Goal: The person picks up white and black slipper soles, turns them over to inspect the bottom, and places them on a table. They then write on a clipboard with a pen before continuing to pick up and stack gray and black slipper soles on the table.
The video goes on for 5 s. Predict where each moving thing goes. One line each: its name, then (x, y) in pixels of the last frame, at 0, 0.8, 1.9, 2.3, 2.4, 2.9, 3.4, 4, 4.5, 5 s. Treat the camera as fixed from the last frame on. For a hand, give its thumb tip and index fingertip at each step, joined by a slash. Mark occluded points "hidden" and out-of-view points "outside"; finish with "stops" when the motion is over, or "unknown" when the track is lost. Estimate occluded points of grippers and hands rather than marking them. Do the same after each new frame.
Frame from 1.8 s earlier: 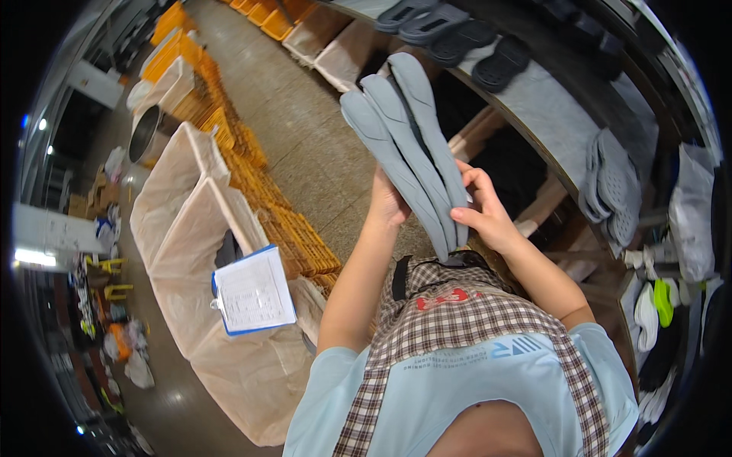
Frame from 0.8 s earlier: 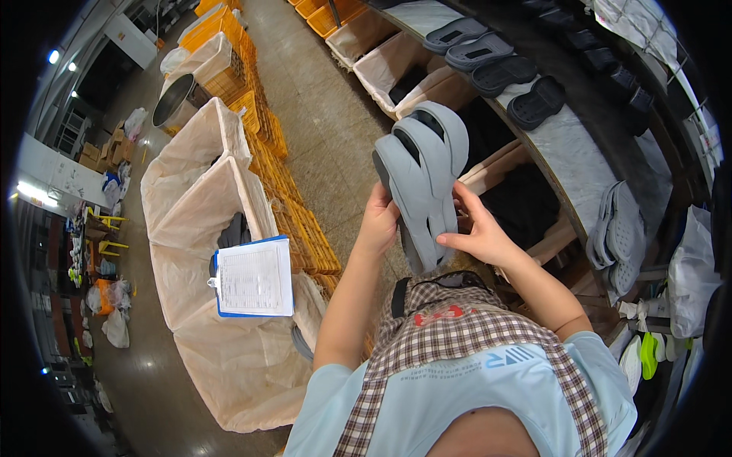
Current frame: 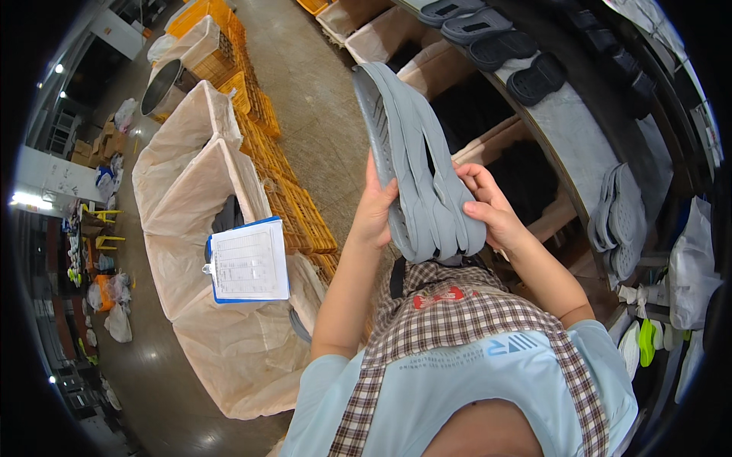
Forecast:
light gray slipper sole: (448, 171) (482, 156) (641, 252) stops
pair of light gray slipper soles: (408, 166) (406, 167) (548, 170) (547, 177) (543, 177) (537, 176) (630, 192) (628, 205) stops
left hand: (400, 176)/(390, 137) (403, 185)/(402, 147) (553, 176)/(551, 155) (539, 169)/(550, 168) (539, 169)/(547, 164) (539, 178)/(532, 149) (504, 186)/(506, 179) (460, 209)/(460, 206) stops
right hand: (466, 204)/(455, 169) (534, 189)/(499, 151) (608, 236)/(616, 215) (579, 219)/(584, 193) (574, 220)/(581, 194) (551, 221)/(562, 196) (625, 223)/(641, 200) (638, 209)/(634, 207) stops

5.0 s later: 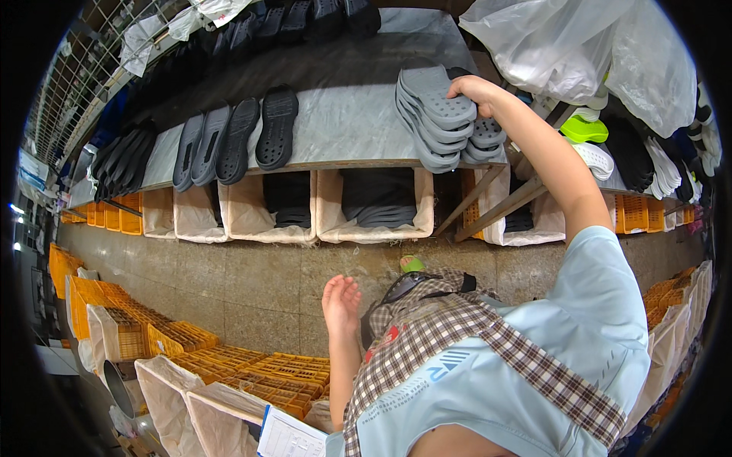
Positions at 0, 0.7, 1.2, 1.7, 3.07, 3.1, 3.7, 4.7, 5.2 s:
right hand: (448, 94)/(443, 94) (451, 70)/(453, 68) (429, 275)/(428, 268) (430, 273)/(427, 271) (433, 277)/(432, 272) (432, 276)/(431, 272) (410, 229)/(407, 227) (429, 248)/(426, 247) (379, 164)/(374, 155)

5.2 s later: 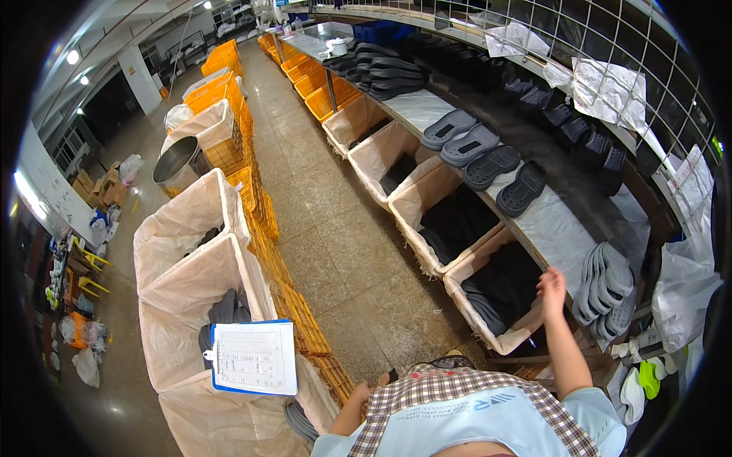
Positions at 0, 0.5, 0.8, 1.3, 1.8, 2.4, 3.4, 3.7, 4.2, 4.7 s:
stack of dark gray slipper soles: (610, 169) (610, 169) (610, 169) (610, 169) (610, 169) (615, 171) (577, 204) (490, 187) (353, 197) (350, 217)
left hand: (377, 388)/(371, 385) (360, 386)/(355, 384) (355, 384)/(350, 383) (367, 374)/(363, 374) (386, 375)/(384, 376) (393, 364)/(387, 367) (377, 311)/(375, 306) (398, 269)/(390, 249) (354, 214)/(361, 207) (357, 219)/(374, 214)
right hand: (546, 278)/(548, 271) (577, 252)/(580, 254) (580, 248)/(582, 250) (556, 226)/(553, 227) (600, 197)/(602, 203) (616, 197)/(617, 205) (582, 249)/(570, 245) (522, 270)/(512, 256) (394, 274)/(410, 227) (384, 228)/(385, 212)

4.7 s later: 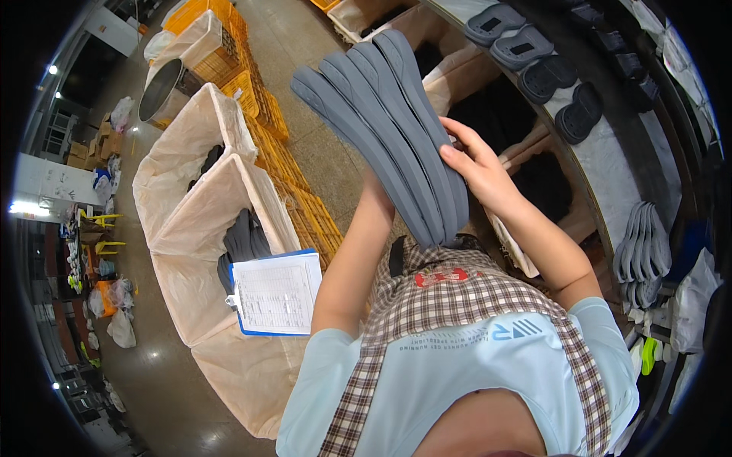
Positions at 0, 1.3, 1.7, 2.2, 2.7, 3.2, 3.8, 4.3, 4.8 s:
stack of dark gray slipper soles: (395, 135) (426, 156) (426, 149) (416, 147) (409, 155) (463, 156) (627, 194) (632, 203) (638, 207)
left hand: (398, 132)/(420, 124) (439, 168)/(427, 131) (386, 153)/(397, 141) (390, 161)/(407, 149) (391, 177)/(402, 161) (436, 166)/(445, 153) (622, 176)/(617, 190) (632, 179)/(616, 184) (490, 181)/(488, 172)
right hand: (443, 152)/(438, 125) (457, 144)/(451, 109) (465, 173)/(455, 128) (456, 212)/(458, 136) (457, 204)/(454, 147) (477, 211)/(485, 153) (595, 247)/(597, 236) (597, 240)/(594, 236) (578, 184)/(573, 182)

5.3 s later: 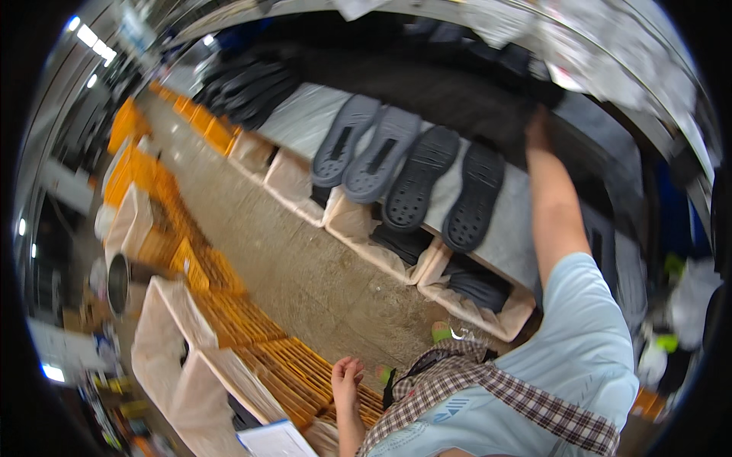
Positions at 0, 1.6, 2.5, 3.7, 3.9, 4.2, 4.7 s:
stack of dark gray slipper soles: (542, 80) (528, 94) (226, 390) (300, 377) (279, 376) (268, 378) (290, 403)
left hand: (353, 362)/(351, 358) (349, 378)/(343, 368) (234, 376)/(237, 348) (292, 348)/(311, 335) (284, 355)/(295, 337) (286, 368)/(283, 340) (287, 390)/(285, 355)
right hand: (537, 103)/(538, 106) (546, 119)/(540, 112) (331, 423)/(296, 368) (294, 369)/(304, 336) (297, 384)/(299, 338) (308, 406)/(300, 338) (327, 371)/(298, 349)

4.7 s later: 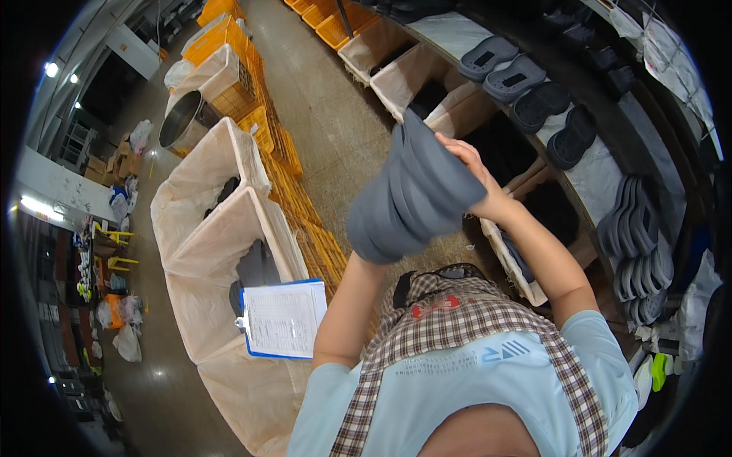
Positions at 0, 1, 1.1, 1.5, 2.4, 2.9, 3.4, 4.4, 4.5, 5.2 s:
stack of dark gray slipper soles: (414, 194) (418, 204) (418, 202) (444, 196) (610, 184) stops
stack of black slipper soles: hidden hidden hidden hidden hidden (617, 78) (617, 78) (630, 106) (630, 103) (403, 38)
left hand: (403, 192)/(407, 167) (403, 199)/(430, 198) (400, 200)/(429, 201) (423, 191)/(445, 195) (608, 166)/(602, 180) (591, 169)/(587, 163) (497, 159)/(507, 143) (449, 112)/(458, 101) (448, 110)/(457, 99) (393, 34)/(403, 43)
right hand: (443, 196)/(443, 149) (471, 233)/(457, 190) (480, 229)/(461, 188) (489, 237)/(476, 197) (583, 226)/(579, 220) (568, 229)/(565, 227) (579, 109)/(583, 109) (637, 120)/(635, 121) (638, 118)/(635, 118) (430, 78)/(452, 60)

